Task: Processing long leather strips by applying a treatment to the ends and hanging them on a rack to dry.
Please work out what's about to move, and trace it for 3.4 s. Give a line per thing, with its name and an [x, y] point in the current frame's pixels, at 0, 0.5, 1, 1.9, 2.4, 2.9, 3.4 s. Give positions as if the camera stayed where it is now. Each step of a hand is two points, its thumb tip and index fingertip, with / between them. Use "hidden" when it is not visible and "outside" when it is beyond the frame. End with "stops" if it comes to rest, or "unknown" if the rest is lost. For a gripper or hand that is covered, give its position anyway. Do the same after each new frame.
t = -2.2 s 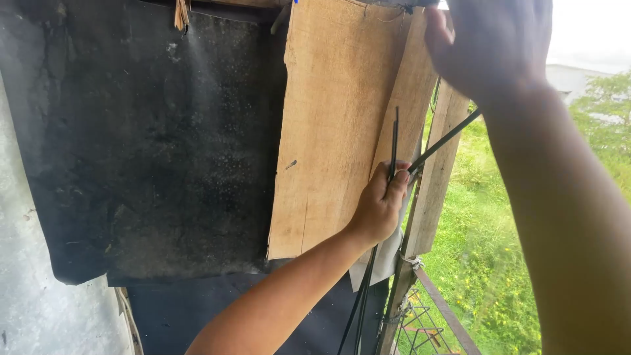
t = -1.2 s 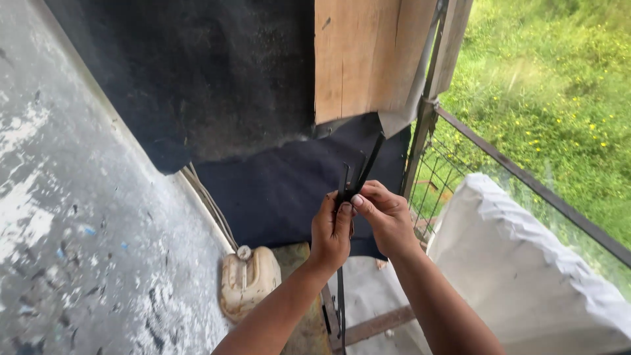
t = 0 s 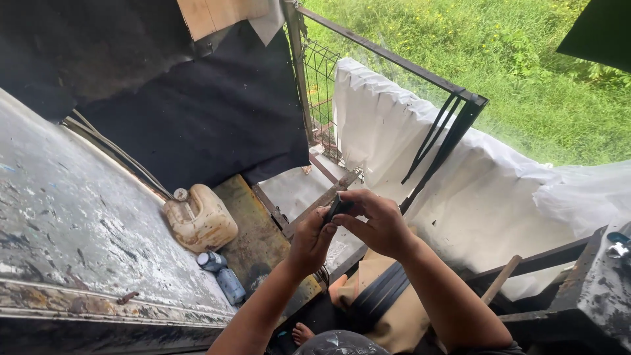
bunch of black leather strips: [333, 209] [436, 304] [479, 322] [433, 242] [397, 269] [414, 264] [431, 246]
left hand: [331, 221]/[341, 222] [422, 308]/[427, 312] [447, 334]/[456, 318] [288, 339]/[279, 343] [339, 312]/[336, 318] [407, 274]/[412, 269] [438, 243]/[443, 245]
right hand: [341, 221]/[337, 189] [453, 312]/[453, 290] [533, 324]/[543, 312] [590, 151]/[612, 143] [451, 255]/[453, 251] outside outside

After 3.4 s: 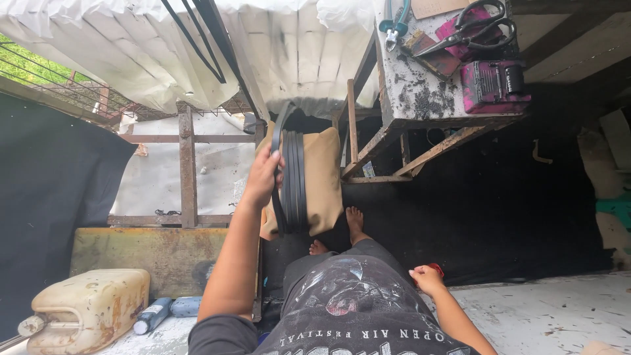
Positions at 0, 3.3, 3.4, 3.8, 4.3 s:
single black leather strip: hidden [456, 199] [479, 194] [425, 196] [384, 182]
right hand: [410, 270]/[413, 271] [496, 204]/[489, 203] [504, 205]/[498, 207] [516, 215]/[511, 215] [523, 216]/[519, 214]

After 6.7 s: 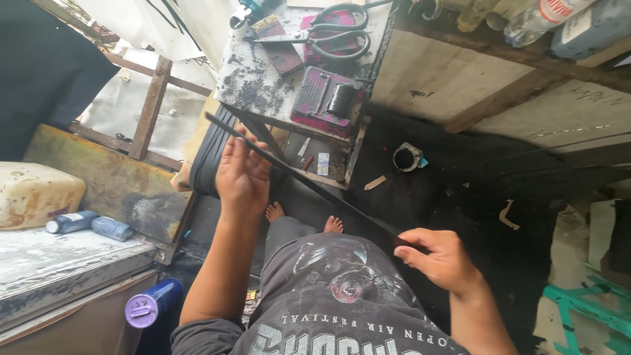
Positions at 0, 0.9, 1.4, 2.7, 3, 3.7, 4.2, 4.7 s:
single black leather strip: [320, 190] [272, 163] [255, 148] [262, 180] [288, 142] [288, 62] [308, 74] [302, 71]
left hand: [240, 141]/[244, 132] [153, 106]/[157, 101] [145, 84]/[152, 82] [233, 171]/[251, 165] [232, 135]/[236, 128] [222, 57]/[223, 40] [275, 72]/[276, 61] [263, 64]/[264, 59]
right hand: [398, 252]/[397, 246] [368, 218]/[370, 204] [340, 202]/[341, 193] [288, 194]/[291, 188] [343, 159]/[344, 152] [350, 86]/[350, 83] [354, 85]/[347, 80] [351, 92]/[344, 90]

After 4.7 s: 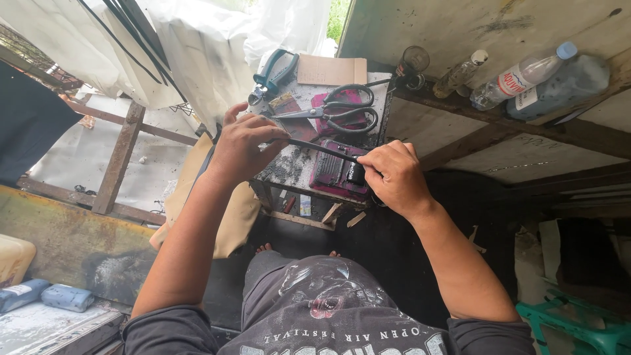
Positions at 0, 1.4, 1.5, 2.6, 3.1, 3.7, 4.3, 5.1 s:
single black leather strip: [321, 148] [358, 165] [361, 165] [364, 160] [334, 162] [355, 163] [391, 173] [378, 185]
left hand: [285, 142]/[286, 139] [320, 155]/[323, 155] [325, 156]/[327, 156] [355, 165]/[358, 163] [295, 156]/[297, 152] [315, 152]/[317, 152] [353, 165]/[355, 164] [359, 178]/[363, 171]
right hand: [366, 164]/[361, 163] [403, 175]/[395, 175] [406, 176]/[399, 177] [381, 171]/[373, 168] [378, 170]/[371, 169] [400, 176]/[390, 174] [442, 189]/[431, 187] [400, 188]/[393, 184]

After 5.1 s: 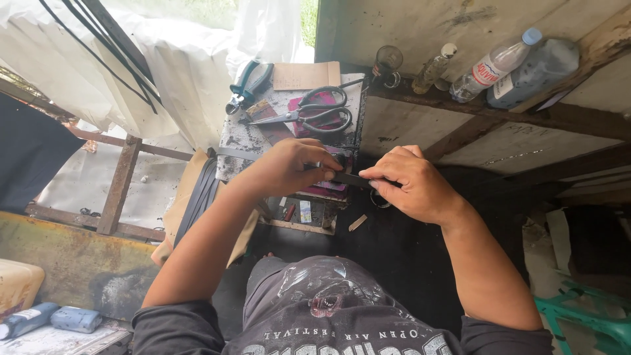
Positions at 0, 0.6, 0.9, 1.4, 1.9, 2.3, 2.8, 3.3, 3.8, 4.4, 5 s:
single black leather strip: [351, 179] [304, 158] [307, 160] [343, 165] [373, 169] [383, 179] [343, 167] [304, 154] [320, 158] [367, 167] [390, 179]
left hand: [331, 174]/[336, 167] [261, 154]/[263, 149] [267, 152]/[267, 152] [300, 158]/[302, 159] [332, 165]/[334, 163] [350, 167]/[350, 164] [304, 163]/[308, 155] [257, 148]/[257, 143] [273, 149]/[273, 149] [322, 159]/[324, 160] [354, 169]/[354, 163]
right hand: [374, 181]/[366, 178] [357, 169]/[345, 166] [361, 170]/[349, 166] [399, 177]/[385, 173] [431, 184]/[418, 177] [437, 185]/[425, 180] [391, 173]/[379, 169] [364, 166]/[350, 161] [382, 169]/[367, 165] [435, 182]/[418, 178] [446, 187]/[433, 181]

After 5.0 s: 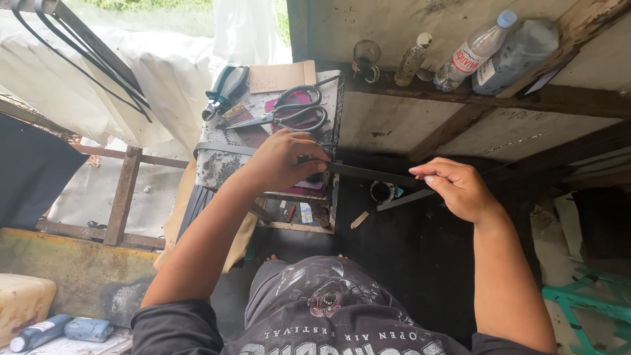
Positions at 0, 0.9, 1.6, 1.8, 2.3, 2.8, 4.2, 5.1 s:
single black leather strip: [367, 174] [288, 156] [291, 158] [307, 160] [346, 163] [364, 168] [279, 156] [327, 163]
left hand: [328, 166]/[328, 160] [238, 155]/[239, 150] [244, 153]/[246, 153] [259, 154]/[259, 156] [298, 160]/[300, 160] [322, 166]/[321, 161] [234, 153]/[235, 151] [285, 158]/[285, 159]
right hand: [425, 178]/[412, 173] [353, 163]/[339, 160] [352, 164]/[338, 162] [370, 166]/[355, 164] [415, 173]/[399, 171] [428, 180]/[418, 175] [338, 164]/[324, 160] [393, 171]/[376, 169]

